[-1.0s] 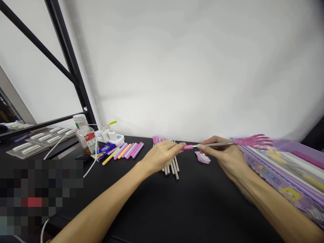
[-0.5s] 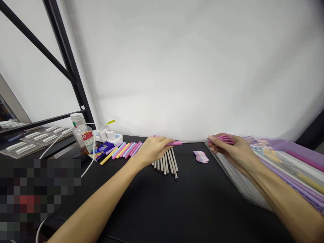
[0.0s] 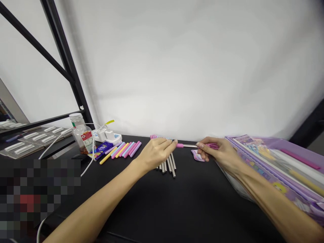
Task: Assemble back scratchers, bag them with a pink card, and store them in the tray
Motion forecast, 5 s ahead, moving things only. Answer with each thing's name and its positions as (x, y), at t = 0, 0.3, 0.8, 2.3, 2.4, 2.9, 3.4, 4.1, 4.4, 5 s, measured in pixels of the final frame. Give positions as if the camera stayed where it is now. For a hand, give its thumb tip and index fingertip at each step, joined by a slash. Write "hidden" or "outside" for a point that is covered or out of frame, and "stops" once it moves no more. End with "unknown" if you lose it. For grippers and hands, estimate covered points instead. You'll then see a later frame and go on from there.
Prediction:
pink telescopic back scratcher: (188, 146) (183, 149) (180, 148) (202, 142) (203, 142) (141, 140) (140, 141) (180, 141) (185, 144) (183, 151)
left hand: (170, 146)/(177, 145) (179, 153)/(174, 150) (170, 148)/(167, 147) (154, 139)/(150, 141) (161, 141)/(160, 141) (167, 138)/(164, 142) (175, 144)/(174, 145) (164, 140)/(165, 140) (166, 145)/(165, 145) (176, 151)/(181, 151)
right hand: (197, 144)/(198, 149) (187, 153)/(187, 151) (194, 150)/(191, 150) (210, 142)/(217, 149) (208, 143)/(215, 149) (206, 138)/(211, 145) (210, 142)/(217, 149) (215, 145)/(218, 149) (213, 140)/(220, 147) (194, 148)/(199, 155)

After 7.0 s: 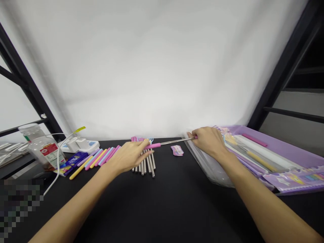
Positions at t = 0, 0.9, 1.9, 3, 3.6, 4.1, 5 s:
pink telescopic back scratcher: (165, 143) (163, 145) (167, 146) (171, 154) (163, 144) (163, 144) (167, 140)
clear plastic bag: hidden hidden (195, 123) (198, 132) (191, 128) (190, 127) (181, 130)
left hand: (147, 149)/(146, 148) (154, 151)/(153, 148) (157, 153)/(156, 148) (160, 159)/(160, 153) (153, 150)/(153, 145) (153, 152)/(153, 146) (161, 152)/(159, 139)
right hand: (192, 133)/(197, 140) (207, 142)/(205, 141) (197, 128)/(198, 130) (196, 122)/(200, 128) (195, 119)/(201, 128) (192, 122)/(197, 129) (175, 134)/(173, 134)

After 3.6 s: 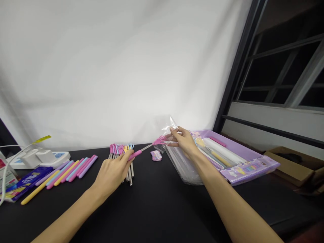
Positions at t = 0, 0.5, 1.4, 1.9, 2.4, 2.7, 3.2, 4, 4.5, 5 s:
pink telescopic back scratcher: (142, 151) (142, 150) (144, 147) (149, 145) (153, 147) (159, 144) (157, 143) (161, 142) (155, 148) (152, 149)
clear plastic bag: (167, 134) (166, 133) (157, 137) (165, 128) (170, 135) (168, 137) (162, 137) (162, 142) (155, 145) (153, 146)
left hand: (132, 158)/(132, 153) (132, 159)/(132, 153) (138, 160)/(137, 146) (142, 164)/(144, 152) (141, 164)/(140, 159) (141, 164)/(141, 162) (142, 164)/(141, 163) (137, 168)/(143, 162) (144, 168)/(140, 169) (144, 167)/(141, 159)
right hand: (169, 126)/(175, 134) (167, 128)/(172, 135) (151, 141)/(151, 141) (144, 148)/(143, 147) (156, 135)/(156, 140) (157, 136)/(155, 137) (156, 140)/(156, 138) (158, 142)/(157, 135) (149, 149)/(147, 142) (145, 153)/(147, 144)

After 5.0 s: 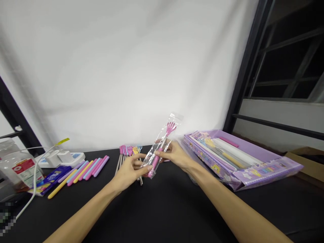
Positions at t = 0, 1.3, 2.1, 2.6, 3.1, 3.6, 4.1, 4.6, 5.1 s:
pink telescopic back scratcher: (161, 149) (160, 193) (161, 204) (162, 204) (163, 206) stops
clear plastic bag: (161, 146) (160, 195) (160, 202) stops
small pink card: (158, 159) (158, 159) (162, 157) (162, 157) (161, 156) (164, 148) (165, 145) (164, 145) (144, 154)
left hand: (154, 167)/(150, 160) (145, 160)/(139, 146) (150, 168)/(144, 148) (153, 169)/(148, 161) (154, 171)/(150, 162) (153, 172)/(150, 155) (154, 173)/(151, 155) (154, 172)/(151, 154) (152, 172)/(147, 150)
right hand: (155, 154)/(156, 145) (158, 159)/(160, 161) (163, 162)/(159, 150) (164, 162)/(159, 149) (164, 161)/(160, 149) (164, 153)/(162, 145) (165, 151)/(166, 147) (163, 149)/(166, 148) (155, 150)/(154, 153)

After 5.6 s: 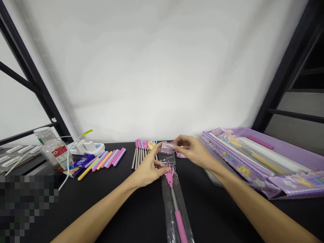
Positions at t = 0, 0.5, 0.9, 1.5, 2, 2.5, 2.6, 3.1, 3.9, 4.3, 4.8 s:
pink telescopic back scratcher: (176, 207) (174, 207) (173, 207) (172, 207) (173, 207) (174, 207) (175, 207) (174, 210) (173, 206) (171, 165) (229, 130)
clear plastic bag: (175, 201) (173, 200) (172, 200) (172, 201) (172, 200) (173, 200) (173, 201) (173, 201) (173, 204) (172, 168) (229, 130)
small pink card: (168, 147) (169, 146) (172, 149) (171, 150) (169, 155) (168, 154) (168, 155) (170, 159) (166, 152) (144, 138) (200, 106)
left hand: (171, 169)/(164, 142) (171, 169)/(163, 139) (171, 168)/(164, 140) (171, 168)/(164, 140) (171, 167)/(161, 138) (172, 166)/(160, 137) (172, 167)/(160, 137) (173, 169)/(161, 138) (170, 162)/(162, 140) (152, 142)/(150, 140) (200, 150)/(199, 150)
right hand: (171, 146)/(173, 148) (173, 146)/(177, 145) (175, 148)/(179, 147) (175, 149)/(178, 149) (172, 150)/(173, 150) (170, 147)/(172, 147) (169, 147)/(172, 147) (167, 151)/(169, 149) (170, 151)/(176, 145) (166, 164)/(170, 159) (221, 128)/(219, 125)

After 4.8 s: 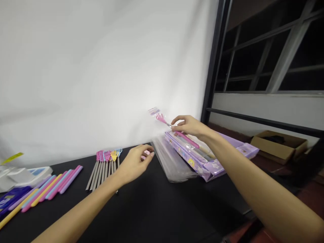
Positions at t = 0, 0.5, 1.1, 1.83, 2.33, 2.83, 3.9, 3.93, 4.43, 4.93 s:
pink telescopic back scratcher: (177, 131) (195, 146) (179, 143) stops
clear plastic bag: (177, 131) (195, 146) (179, 143) stops
blue-claw metal back scratcher: hidden (118, 168) (118, 168) (123, 168) (125, 167) (125, 166) stops
bunch of pastel handle sleeves: (47, 190) (47, 190) (47, 190) (40, 195) (62, 188) hidden (63, 187) (63, 187) (62, 187) hidden
left hand: (155, 153)/(156, 153) (179, 155)/(180, 154) (92, 152)/(97, 153) (82, 170)/(72, 168) (79, 171)/(74, 171) unknown
right hand: (172, 129)/(171, 126) (193, 145)/(195, 144) (124, 165)/(122, 162) (121, 171)/(121, 163) (124, 168)/(124, 160) (124, 168)/(124, 159) (128, 167)/(128, 157) (128, 167)/(128, 157) (126, 169)/(126, 158) (125, 168)/(127, 157)

